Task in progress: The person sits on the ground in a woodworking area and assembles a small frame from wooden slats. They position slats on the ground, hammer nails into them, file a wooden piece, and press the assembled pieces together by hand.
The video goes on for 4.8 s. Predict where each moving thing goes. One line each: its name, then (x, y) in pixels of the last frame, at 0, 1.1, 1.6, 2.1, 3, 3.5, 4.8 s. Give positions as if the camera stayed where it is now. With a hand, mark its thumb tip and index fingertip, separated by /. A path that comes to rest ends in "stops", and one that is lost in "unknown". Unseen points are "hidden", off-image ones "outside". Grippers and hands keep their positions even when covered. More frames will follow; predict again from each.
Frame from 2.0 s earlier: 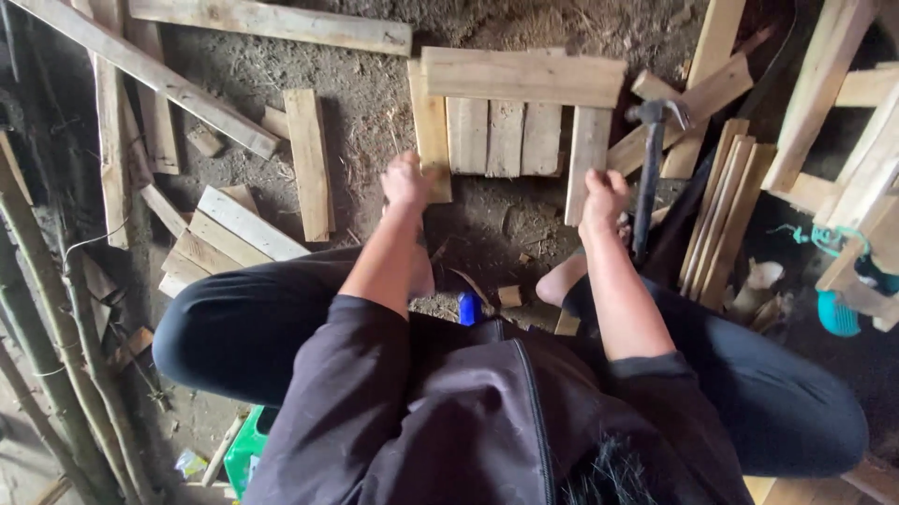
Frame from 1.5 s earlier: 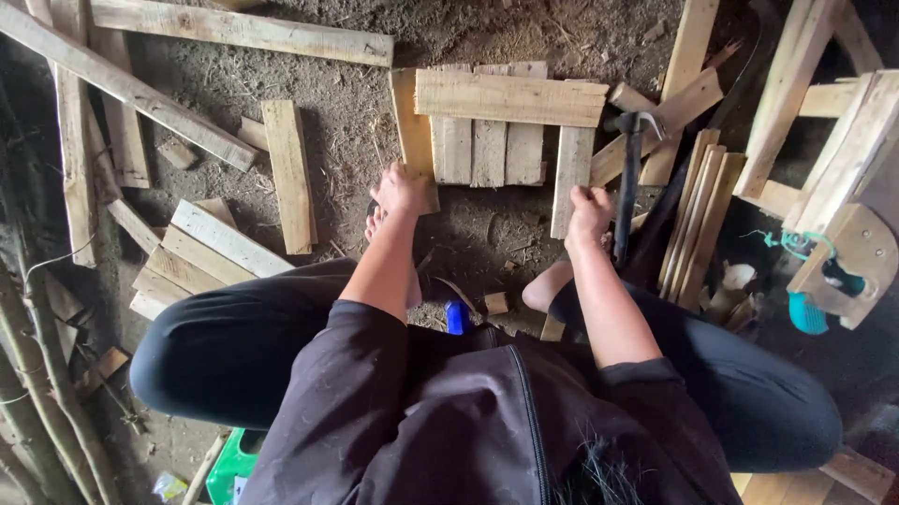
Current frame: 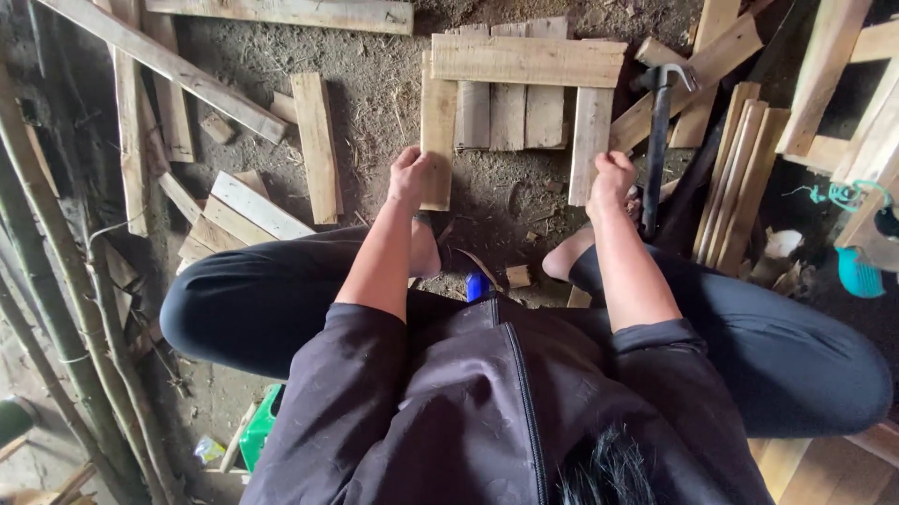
L-shaped frame of two joined slats: (541, 62) (541, 56) (544, 57) (546, 56) (548, 60) (542, 62) (357, 160)
short yellowish wooden slat: (437, 132) (456, 130) (460, 130) (464, 131) (470, 146) stops
dark curved machete: (714, 129) (714, 129) (714, 129) (714, 129) (714, 129) (714, 129) (716, 153)
left hand: (429, 152)/(430, 153) (452, 145)/(445, 140) (449, 140)/(443, 131) (446, 141)/(446, 129) (489, 111)/(470, 81) (477, 78)/(420, 48) (450, 130)/(470, 92)
right hand: (597, 152)/(598, 152) (609, 142)/(608, 143) (609, 145)/(612, 144) (611, 145)/(614, 145) (606, 153)/(613, 149) (612, 149)/(611, 150) (679, 188)/(688, 193)

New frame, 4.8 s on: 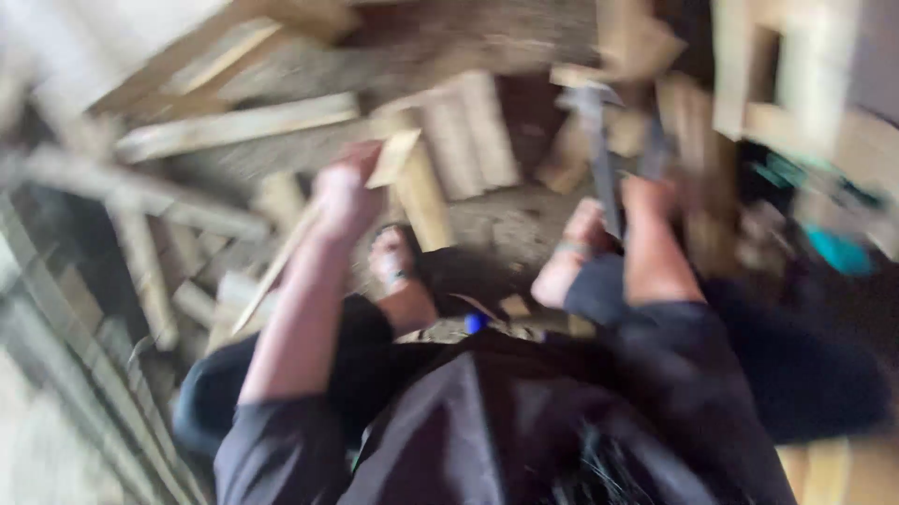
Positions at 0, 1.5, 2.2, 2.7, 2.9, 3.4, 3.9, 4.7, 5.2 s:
L-shaped frame of two joined slats: (302, 231) (167, 308) (313, 274) (280, 339) (264, 340) (258, 315) (262, 310) (312, 218) (330, 223)
short yellowish wooden slat: (420, 194) (420, 194) (420, 194) (420, 194) (413, 182) (491, 127) (531, 121) (531, 121) (540, 116)
dark curved machete: (656, 144) (462, 106) (516, 91) (484, 69) stops
small round wooden block: (576, 76) (576, 76) (576, 76) (576, 76) (576, 76) (576, 76) (500, 99) (366, 140) (391, 104)
left hand: (380, 187)/(390, 151) (256, 205)/(260, 196) (378, 225)/(381, 228) (307, 257)/(290, 252) (298, 251)/(291, 246) (315, 231)/(308, 223) (329, 235)/(317, 228) (375, 177)/(377, 179) (402, 170)/(390, 185)
right hand: (635, 183)/(647, 185) (545, 196)/(555, 171) (560, 179)/(572, 162) (410, 196)/(417, 147) (405, 208)/(413, 145) (499, 163)/(500, 112) (574, 95)/(571, 77) (396, 145)/(395, 140) (530, 145)/(543, 104)

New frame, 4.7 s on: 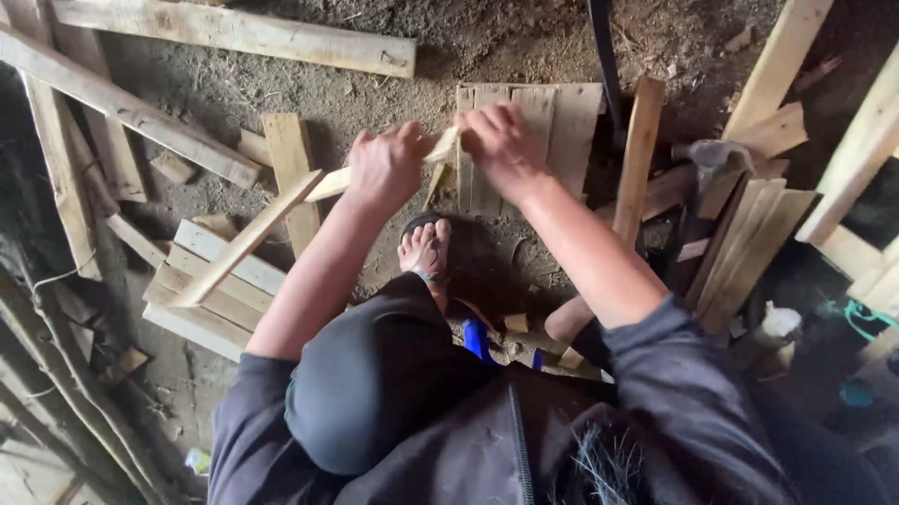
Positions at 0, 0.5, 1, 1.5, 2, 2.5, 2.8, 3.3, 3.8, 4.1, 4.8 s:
L-shaped frame of two joined slats: (327, 185) (347, 195) (334, 202) (337, 191) (323, 215) (325, 218) (328, 215) (330, 213) (313, 221) (325, 213) (313, 232)
short yellowish wooden slat: (638, 161) (634, 144) (727, 133) (718, 116) stops
dark curved machete: (608, 70) (608, 70) (608, 70) (601, 162) (507, 136) (494, 142) (493, 138) (504, 140) stops
small round wooden block: (449, 139) (521, 121) stops
left hand: (417, 153)/(417, 156) (450, 154)/(429, 165) (436, 163)/(443, 148) (454, 135)/(453, 87) (436, 141)/(453, 122) (435, 140)/(452, 120) (435, 143)/(453, 124) (431, 144)/(449, 126) (431, 139)/(436, 123) (430, 140)/(446, 123) (427, 148)/(439, 141)
right hand: (459, 128)/(461, 124) (599, 163)/(635, 124) (656, 133)/(652, 147) (588, 176)/(590, 149) (535, 198)/(548, 197) (529, 199)/(544, 193) (531, 196)/(545, 203) (536, 203)/(546, 207) (538, 199)/(557, 202) (532, 195)/(548, 202) (530, 195)/(546, 198)

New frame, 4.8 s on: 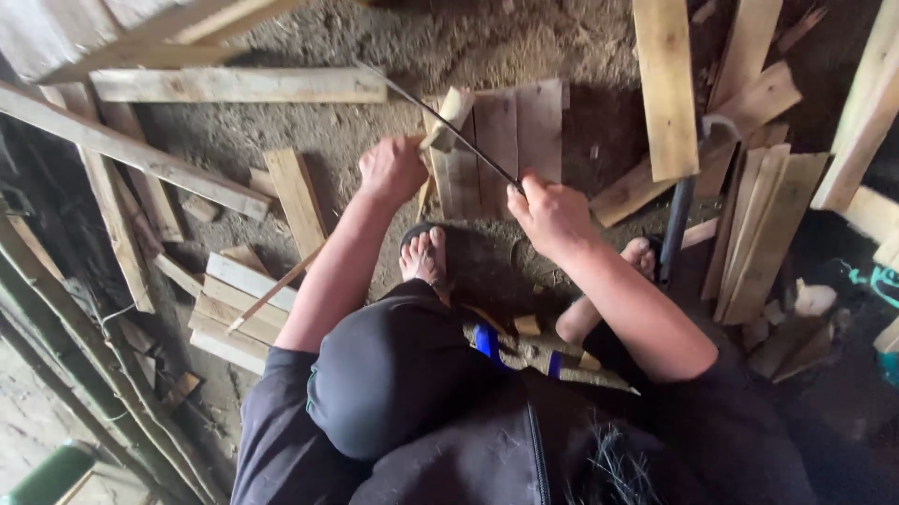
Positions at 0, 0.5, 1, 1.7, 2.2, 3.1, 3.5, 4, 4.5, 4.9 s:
dark curved machete: (466, 142) (449, 140) (477, 156) (464, 159) (443, 141) (475, 146) (476, 132) (478, 149) (461, 133) (463, 141)

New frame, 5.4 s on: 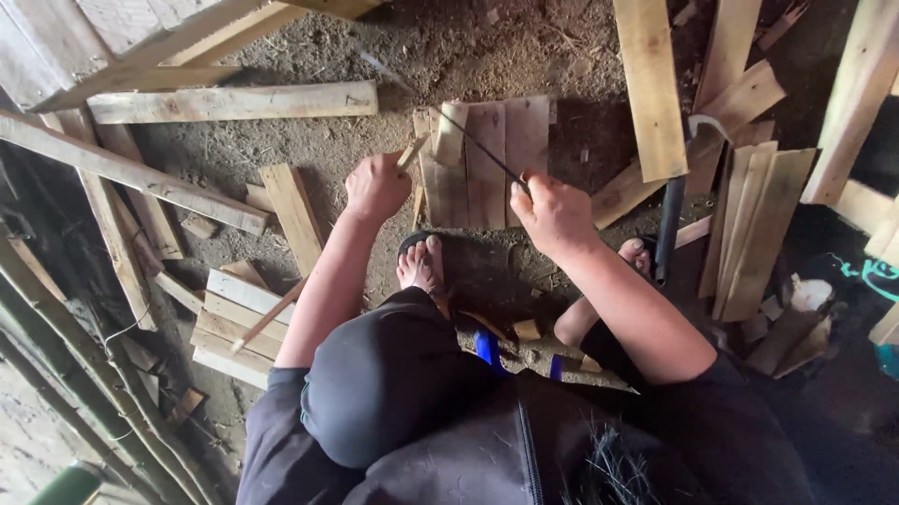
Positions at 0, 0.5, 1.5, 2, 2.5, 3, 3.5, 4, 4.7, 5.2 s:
L-shaped frame of two joined slats: (298, 288) (296, 287) (384, 240) (378, 243) (378, 234) (328, 129) (366, 122) (420, 117) (533, 90) (548, 117)
short yellowish wooden slat: (650, 87) (650, 87) (650, 87) (564, 73) (421, 170) (418, 179) (403, 206) (450, 204) (322, 195) (346, 188)
dark curved machete: (466, 136) (521, 150) (742, 136) (702, 156) stops
left hand: (398, 175)/(406, 160) (415, 174)/(409, 156) (429, 216)/(423, 202) (418, 209)/(415, 197) (420, 186)/(417, 180) (353, 132)/(353, 114) (261, 156)/(295, 127) (480, 225)/(480, 198) (373, 227)/(371, 221) (391, 222)/(386, 218)
right hand: (513, 185)/(528, 196) (535, 173)/(547, 173) (711, 189)/(743, 178) (613, 116)/(630, 84) (529, 172)/(530, 154) (524, 157)/(523, 136) (506, 197)/(498, 173) (505, 197)/(511, 177) (612, 162)/(658, 117) (623, 170)/(638, 137)

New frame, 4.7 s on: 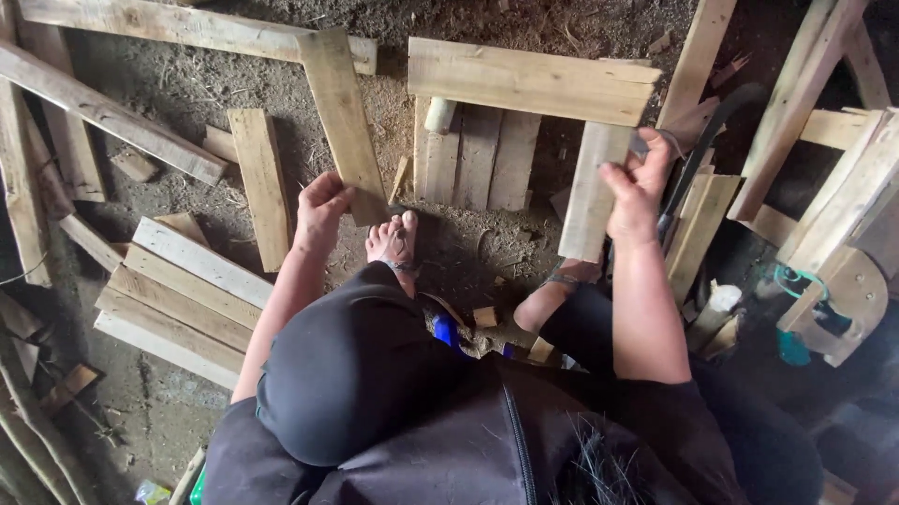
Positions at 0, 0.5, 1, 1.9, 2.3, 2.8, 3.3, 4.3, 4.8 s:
L-shaped frame of two joined slats: (545, 84) (544, 117) (592, 104) (530, 118) (530, 121) (527, 124) (529, 122) (528, 116) (520, 118)
short yellowish wooden slat: (344, 126) (377, 128) (437, 168) (433, 159) (434, 166) stops
small round wooden block: (440, 114) (440, 114) (439, 95) (387, 74) stops
left hand: (355, 190)/(354, 184) (375, 189)/(372, 183) (418, 212)/(417, 205) (422, 207)/(412, 201) (419, 211)/(412, 208) (418, 203)/(407, 188) (438, 140)/(444, 83) (431, 131)/(437, 73) (439, 174)/(397, 105)
right hand: (602, 163)/(648, 129) (603, 176)/(620, 149) (630, 177)/(650, 153) (581, 169)/(596, 150) (585, 169)/(599, 147) (580, 171)/(595, 150) (584, 178)/(593, 157) (579, 171)/(588, 149) (579, 168)/(590, 147)

